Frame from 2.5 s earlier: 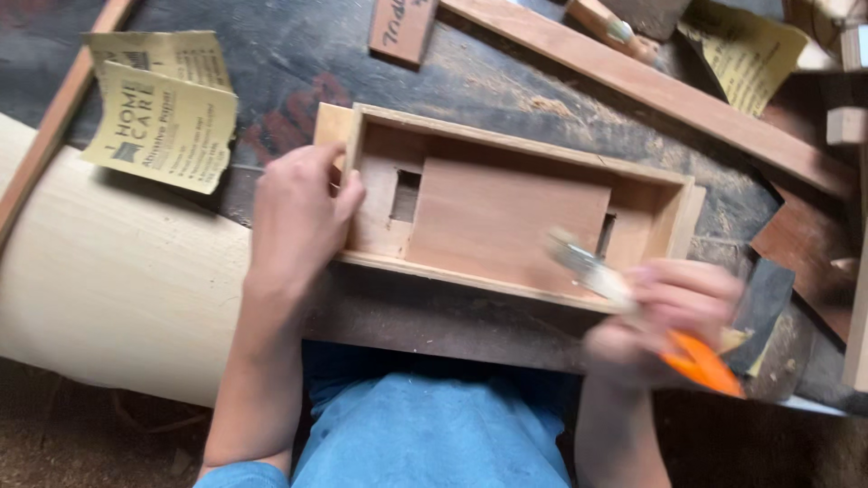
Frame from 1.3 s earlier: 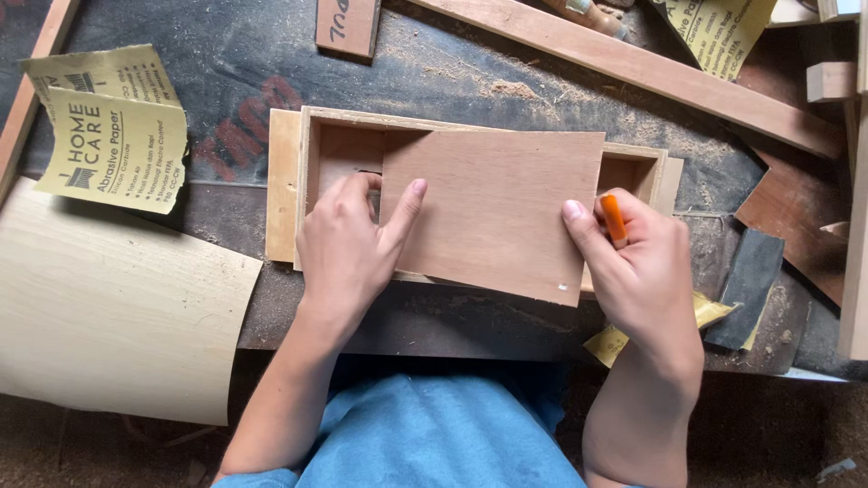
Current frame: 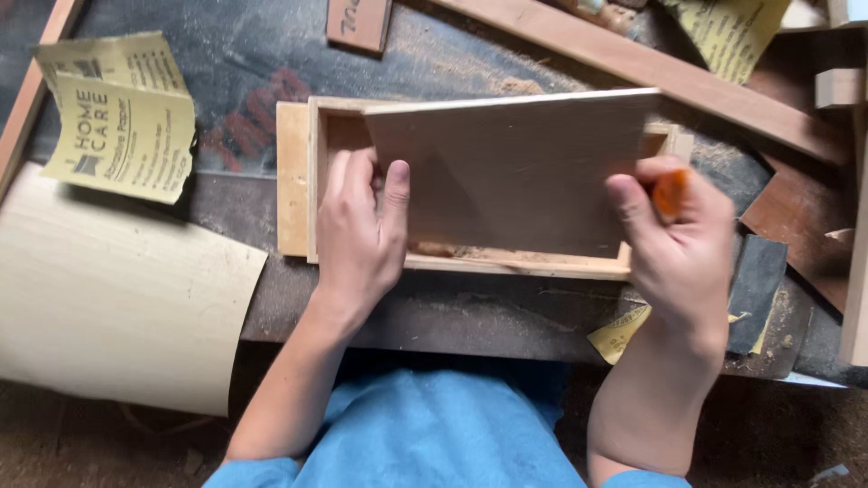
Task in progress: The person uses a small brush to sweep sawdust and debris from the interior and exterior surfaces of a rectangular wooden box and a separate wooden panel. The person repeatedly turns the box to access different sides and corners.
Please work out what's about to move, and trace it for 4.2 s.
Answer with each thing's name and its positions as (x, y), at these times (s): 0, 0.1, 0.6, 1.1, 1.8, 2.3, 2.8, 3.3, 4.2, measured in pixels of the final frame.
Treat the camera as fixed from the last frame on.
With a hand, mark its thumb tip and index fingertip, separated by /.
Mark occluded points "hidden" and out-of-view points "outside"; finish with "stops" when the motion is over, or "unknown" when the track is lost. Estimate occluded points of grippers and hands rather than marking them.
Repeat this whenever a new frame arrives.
small paintbrush with orange handle: (667, 197) (699, 213) (665, 232) (672, 270) (759, 309) (672, 295) (633, 271) (641, 281) (583, 245)
rectangular plywood panel: (513, 174) (528, 174) (527, 179) (520, 171) (475, 267) (450, 239) (484, 226) (480, 227) (441, 263)
left hand: (404, 160)/(392, 166) (395, 158)/(391, 153) (395, 158)/(395, 147) (455, 180)/(401, 88) (424, 261)/(395, 234) (451, 286)/(430, 256) (492, 246)/(485, 231) (491, 245)/(483, 227) (460, 309)/(452, 295)
right hand: (619, 185)/(619, 200) (640, 189)/(638, 200) (611, 215)/(628, 200) (611, 230)/(613, 224) (829, 276)/(732, 241) (747, 327)/(700, 299) (692, 284)/(661, 283) (676, 284)/(652, 282) (616, 246)/(601, 252)

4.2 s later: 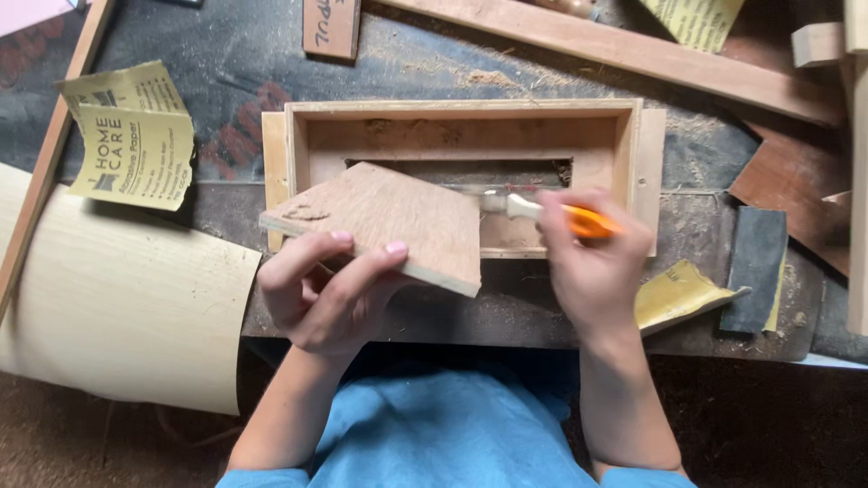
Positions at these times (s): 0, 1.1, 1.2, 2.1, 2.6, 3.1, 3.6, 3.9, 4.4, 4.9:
small paintbrush with orange handle: (536, 210) (541, 223) (543, 228) (523, 174) (499, 199) (517, 210) (563, 201) (492, 190) (531, 199) (693, 187)
rectangular plywood panel: (387, 226) (405, 241) (404, 235) (397, 246) (401, 248) (403, 250) (401, 252) (402, 249) (418, 248) (452, 177)
left hand: (412, 271)/(397, 255) (413, 300)/(356, 252) (423, 287)/(349, 241) (426, 333)/(361, 250) (437, 352)/(370, 251) (443, 369)/(371, 253) (438, 365)/(369, 253) (444, 358)/(375, 243) (452, 322)/(402, 236) (457, 218)/(373, 177)
right hand: (565, 207)/(555, 216) (575, 230)/(558, 222) (609, 257)/(585, 243) (530, 176)/(523, 168) (509, 197)/(504, 199) (532, 204)/(530, 206) (576, 188)/(562, 189) (501, 187)/(498, 182) (542, 185)/(531, 187) (745, 222)/(716, 215)

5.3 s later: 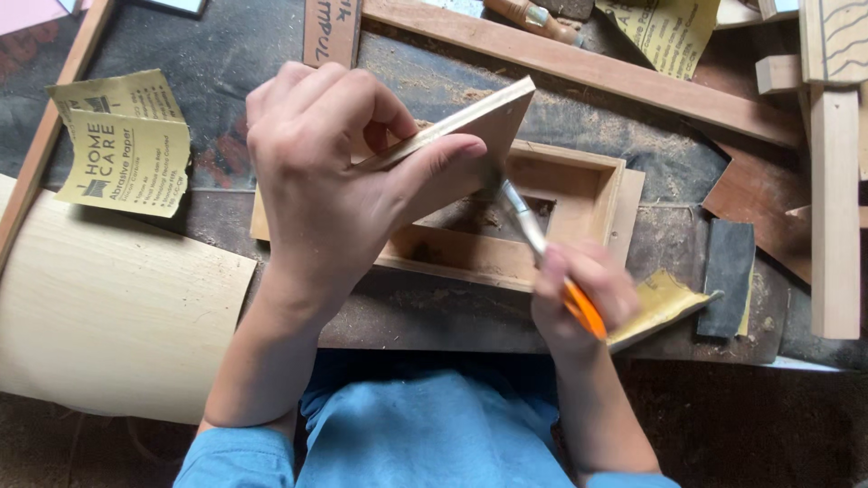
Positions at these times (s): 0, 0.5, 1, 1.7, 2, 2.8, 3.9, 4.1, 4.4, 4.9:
small paintbrush with orange handle: (545, 252) (493, 264) (447, 276) (447, 317) (460, 325) (504, 262) (532, 334) (475, 272) (558, 316) (505, 340)
rectangular plywood panel: (454, 149) (414, 136) (414, 145) (436, 202) (447, 170) (403, 144) (459, 196) (450, 200) (439, 231) (387, 263)
left hand: (467, 159)/(393, 156) (398, 182)/(373, 150) (365, 189)/(348, 173) (373, 239)/(320, 219) (370, 250)/(324, 231) (342, 227)/(294, 219) (349, 239)/(313, 238) (341, 241)/(306, 240) (329, 233)/(302, 235) (357, 292)/(290, 257)
right hand: (550, 247)/(553, 249) (497, 261)/(505, 260) (437, 277)/(453, 276) (445, 328)/(465, 313) (476, 361)/(503, 344) (531, 273)/(540, 272) (551, 357)/(570, 343) (494, 271)/(503, 282) (593, 320)/(620, 297) (469, 307)/(467, 295)

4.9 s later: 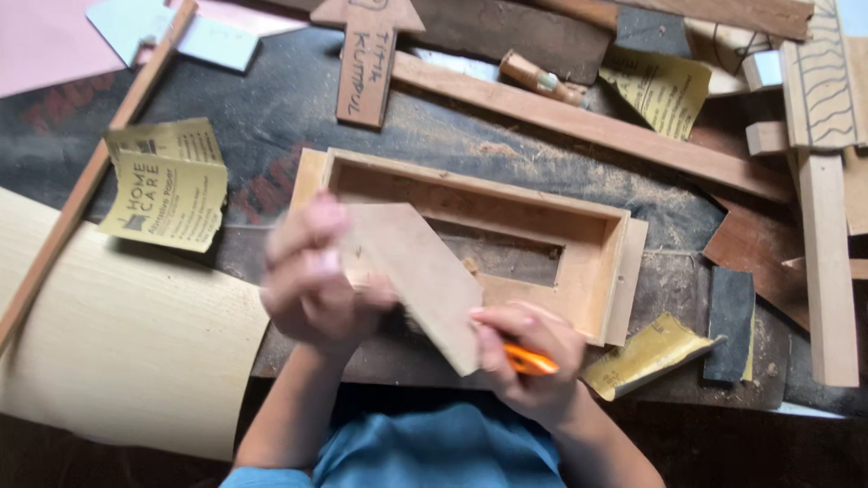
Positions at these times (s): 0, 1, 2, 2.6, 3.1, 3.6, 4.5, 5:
small paintbrush with orange handle: (518, 355) (579, 450) (481, 317) (428, 290) (578, 232) (627, 222) (568, 263) (476, 246)
rectangular plywood panel: (414, 278) (410, 288) (390, 258) (404, 266) (404, 178) (541, 100) (520, 105) (520, 105)
left hand: (388, 300)/(333, 266) (463, 413)/(390, 303) (384, 329)/(302, 205) (332, 252)/(298, 210) (301, 189)/(259, 136) (482, 72)/(472, 12) (368, 189)/(363, 167) (367, 215)/(362, 187)
right hand: (485, 324)/(484, 313) (623, 479)/(644, 452) (502, 318)/(505, 318) (428, 286)/(430, 284) (595, 240)/(598, 232) (620, 242)/(635, 231) (561, 260)/(565, 256) (467, 260)/(473, 240)

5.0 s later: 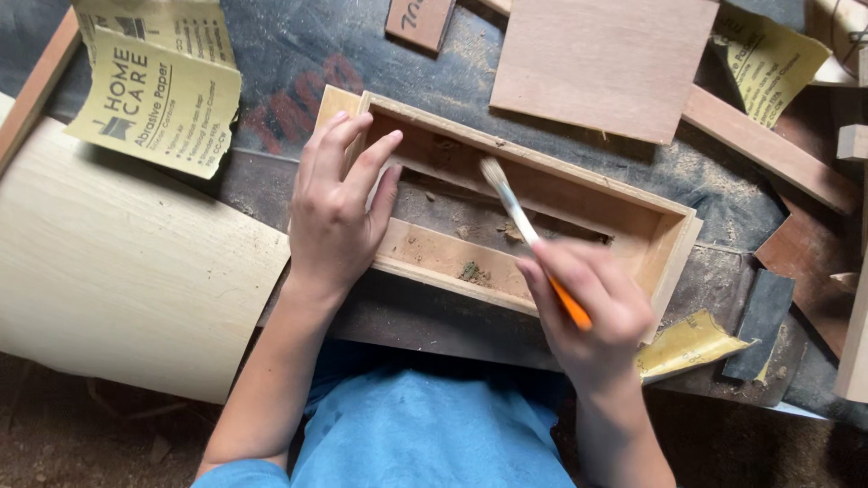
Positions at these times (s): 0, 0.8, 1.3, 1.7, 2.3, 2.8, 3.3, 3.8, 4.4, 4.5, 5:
small paintbrush with orange handle: (534, 241) (476, 201) (543, 229) (543, 238) (534, 278) (465, 224) (439, 278) (476, 249) (563, 277) (549, 304) (574, 285)
rectangular wooden box with slot: (502, 220) (502, 213) (508, 224) (515, 219) (516, 223) (509, 220) (508, 220) (525, 213) (525, 229) (526, 243) (525, 255)
left hand: (393, 170)/(392, 133) (382, 158)/(365, 106) (372, 147)/(358, 134) (363, 150)/(349, 125) (366, 153)/(352, 126) (364, 154)/(350, 126) (370, 145)/(357, 121) (383, 182)/(378, 154) (426, 215)/(432, 201) (436, 224)/(440, 210) (433, 228)/(437, 217)
right hand: (519, 254)/(534, 235) (466, 228)/(471, 197) (527, 232)/(541, 213) (528, 255)/(540, 244) (536, 281)/(544, 277) (456, 236)/(465, 224) (456, 291)/(457, 281) (477, 266)/(480, 266) (573, 275)/(566, 270) (557, 296)/(550, 296) (588, 301)/(582, 298)

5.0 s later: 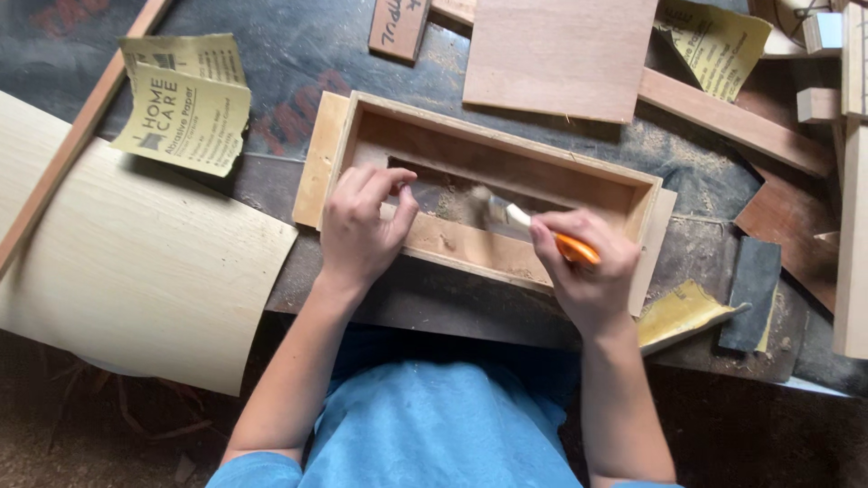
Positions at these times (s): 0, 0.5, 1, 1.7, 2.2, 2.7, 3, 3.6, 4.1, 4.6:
small paintbrush with orange handle: (532, 226) (514, 225) (462, 223) (402, 221) (506, 202) (487, 234) (445, 225) (433, 181) (474, 214) (488, 242)
rectangular wooden box with slot: (486, 203) (483, 192) (484, 183) (481, 184) (474, 180) (487, 186) (489, 184) (479, 182) stops
left hand: (406, 189)/(408, 179) (402, 184)/(404, 175) (369, 183)/(388, 167) (338, 183)/(357, 170) (355, 177)/(368, 167) (377, 186)/(398, 176) (349, 184)/(366, 175) (341, 189)/(354, 178) (360, 185)/(375, 182) (369, 184)/(384, 179)
right hand: (544, 238)/(541, 239) (513, 225)/(509, 219) (476, 229)/(475, 221) (419, 230)/(419, 218) (518, 222)/(513, 216) (495, 226)/(493, 224) (447, 219)/(446, 216) (424, 193)/(424, 182) (486, 219)/(484, 213) (486, 227)/(485, 224)

